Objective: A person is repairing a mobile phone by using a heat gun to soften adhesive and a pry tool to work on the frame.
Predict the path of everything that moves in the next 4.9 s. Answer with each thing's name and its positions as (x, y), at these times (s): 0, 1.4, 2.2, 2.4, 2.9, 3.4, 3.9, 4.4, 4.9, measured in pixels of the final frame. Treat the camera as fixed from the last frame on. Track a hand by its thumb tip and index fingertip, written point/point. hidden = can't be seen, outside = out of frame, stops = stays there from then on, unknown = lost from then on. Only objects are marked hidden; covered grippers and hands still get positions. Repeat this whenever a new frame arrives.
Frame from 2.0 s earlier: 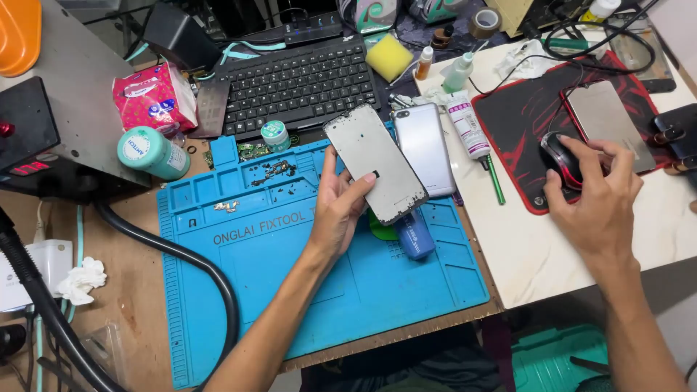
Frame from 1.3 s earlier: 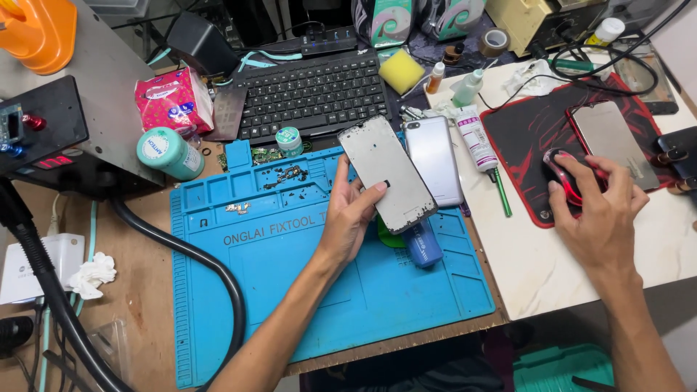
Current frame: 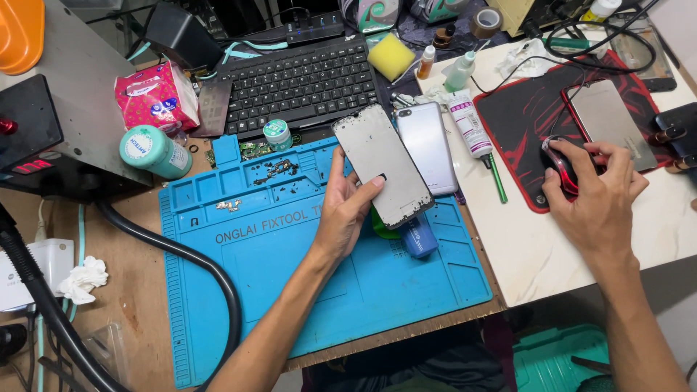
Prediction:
gray phone frame: (382, 166) (267, 146) (283, 148) stops
blue glue remover tool with metal rod: (415, 229) (411, 161) (412, 168) (413, 166) (415, 167) (415, 168) (417, 171) (419, 168) (416, 176)
left hand: (380, 180)/(362, 141) (268, 145)/(239, 117) (285, 152)/(271, 111) (284, 154)/(273, 115) (287, 153)/(274, 114) (286, 153)/(272, 115) (285, 152)/(269, 115) (288, 154)/(274, 116) (290, 158)/(271, 116)
right hand: (553, 173)/(556, 145) (400, 166)/(388, 150) (402, 188)/(402, 150) (404, 187)/(400, 151) (405, 186)/(403, 150) (405, 192)/(404, 153) (406, 196)/(404, 156) (407, 193)/(406, 152) (403, 200)/(403, 161)

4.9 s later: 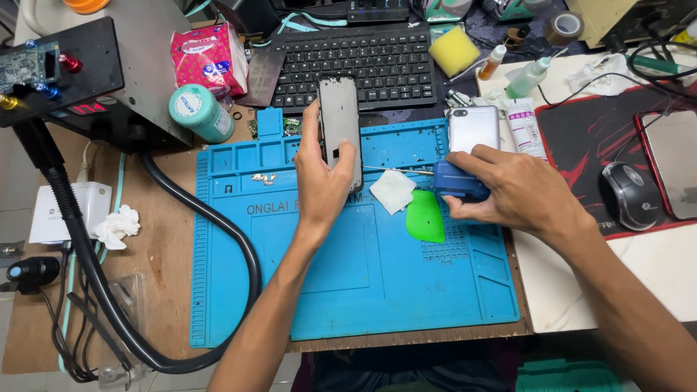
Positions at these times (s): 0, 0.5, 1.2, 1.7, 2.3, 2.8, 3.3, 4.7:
gray phone frame: (340, 133) (331, 126) (348, 135) (349, 137) (355, 137) (375, 144) (399, 171) (416, 177)
blue glue remover tool with metal rod: (462, 181) (436, 192) (437, 212) stops
left hand: (342, 142)/(331, 94) (334, 135)/(308, 92) (353, 145)/(331, 102) (355, 144)/(334, 102) (359, 143)/(339, 101) (381, 159)/(358, 122) (406, 190)/(385, 168) (423, 196)/(408, 170)
right hand: (446, 204)/(453, 163) (410, 193)/(433, 167) (534, 139)/(546, 126) (689, 171)/outside (684, 218)/outside unknown

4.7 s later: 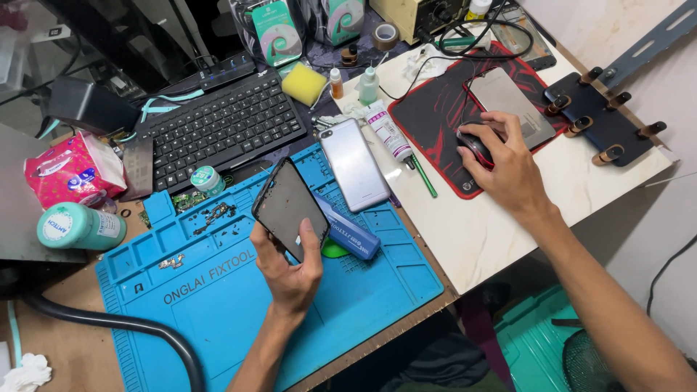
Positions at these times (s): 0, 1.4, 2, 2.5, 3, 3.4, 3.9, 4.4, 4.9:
gray phone frame: (291, 209) (206, 203) (196, 201) (195, 198) (203, 189) (210, 189) (206, 188) (203, 190) (246, 205)
blue glue remover tool with metal rod: (345, 230) (328, 216) (343, 162) (347, 166) (350, 172) (354, 172) (354, 177) (357, 182) (355, 161)
left hand: (306, 222)/(278, 207) (214, 203)/(170, 182) (209, 197)/(155, 178) (208, 205)/(163, 194) (214, 202)/(165, 171) (217, 204)/(171, 169) (216, 203)/(167, 171) (213, 203)/(166, 171) (238, 208)/(224, 199)
right hand: (462, 151)/(465, 129) (313, 235)/(306, 187) (319, 174)/(313, 152) (333, 191)/(322, 152) (338, 198)/(324, 159) (341, 200)/(327, 160) (341, 201)/(326, 165) (344, 207)/(331, 171) (345, 186)/(329, 149)

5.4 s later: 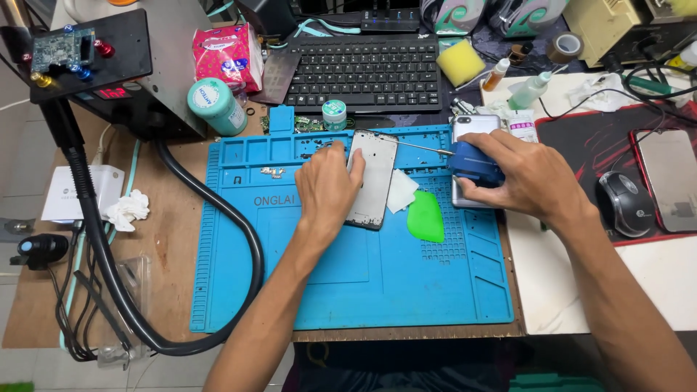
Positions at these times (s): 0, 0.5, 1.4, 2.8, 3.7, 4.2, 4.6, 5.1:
blue glue remover tool with metal rod: (475, 164) (478, 164) (471, 168) (484, 171) (500, 164) (501, 168) (548, 145) (505, 163)
left hand: (358, 152)/(342, 164) (385, 147)/(381, 139) (373, 149)/(378, 144) (395, 174)/(395, 174) (411, 196)/(410, 198) (415, 206)/(412, 204) (373, 143)/(364, 150) (330, 138)/(334, 138)
right hand: (461, 182)/(463, 142) (462, 181)/(466, 141) (455, 183)/(460, 143) (462, 192)/(475, 153) (477, 181)/(503, 143) (476, 180)/(500, 141) (507, 155)/(548, 120) (470, 180)/(501, 139)

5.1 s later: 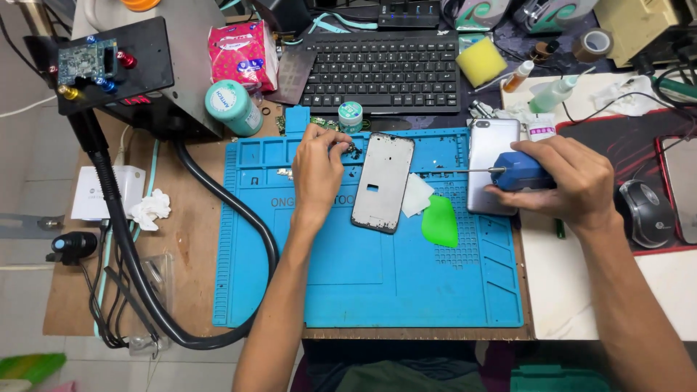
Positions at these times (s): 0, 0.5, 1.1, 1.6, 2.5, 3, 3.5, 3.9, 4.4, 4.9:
blue glue remover tool with metal rod: (522, 172) (522, 161) (456, 212) (453, 213) stops
black heat gun with hose: (82, 122) (82, 122) (82, 122) (82, 122) (78, 111) outside (264, 149) (321, 155) (362, 129) (364, 139)
left hand: (344, 142)/(349, 142) (343, 146)/(346, 145) (298, 110)/(309, 136) (121, 168)/(150, 162) (69, 161)/(101, 145) outside (129, 191)/(179, 154) (259, 140)/(302, 124) (319, 115)/(349, 97) (368, 79)/(359, 132)
right hand: (486, 189)/(519, 149) (484, 183)/(516, 134) (429, 193)/(462, 162) (420, 191)/(462, 162) (401, 203)/(418, 180) (420, 197)/(432, 180) (455, 201)/(466, 182) (622, 208)/(652, 188) (628, 217)/(647, 192) (620, 219)/(638, 195)

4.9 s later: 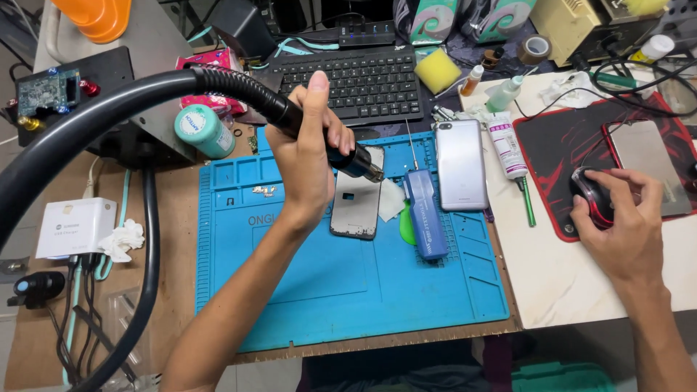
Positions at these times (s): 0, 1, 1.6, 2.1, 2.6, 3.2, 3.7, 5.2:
black heat gun with hose: (325, 139) (326, 132) (332, 142) (341, 148) (337, 143) (340, 144) (335, 143) (334, 146)
left hand: (320, 82)/(319, 134) (333, 80)/(324, 128) (347, 93)/(333, 139) (358, 99)/(348, 143) (349, 97)/(350, 142) (352, 100)/(353, 141) (350, 97)/(352, 144) (350, 99)/(338, 143)
right hand: (580, 200)/(590, 175) (546, 172)/(554, 154) (422, 153)/(429, 155) (426, 153)/(431, 154) (424, 154)/(427, 156) (423, 155)/(427, 158) stops

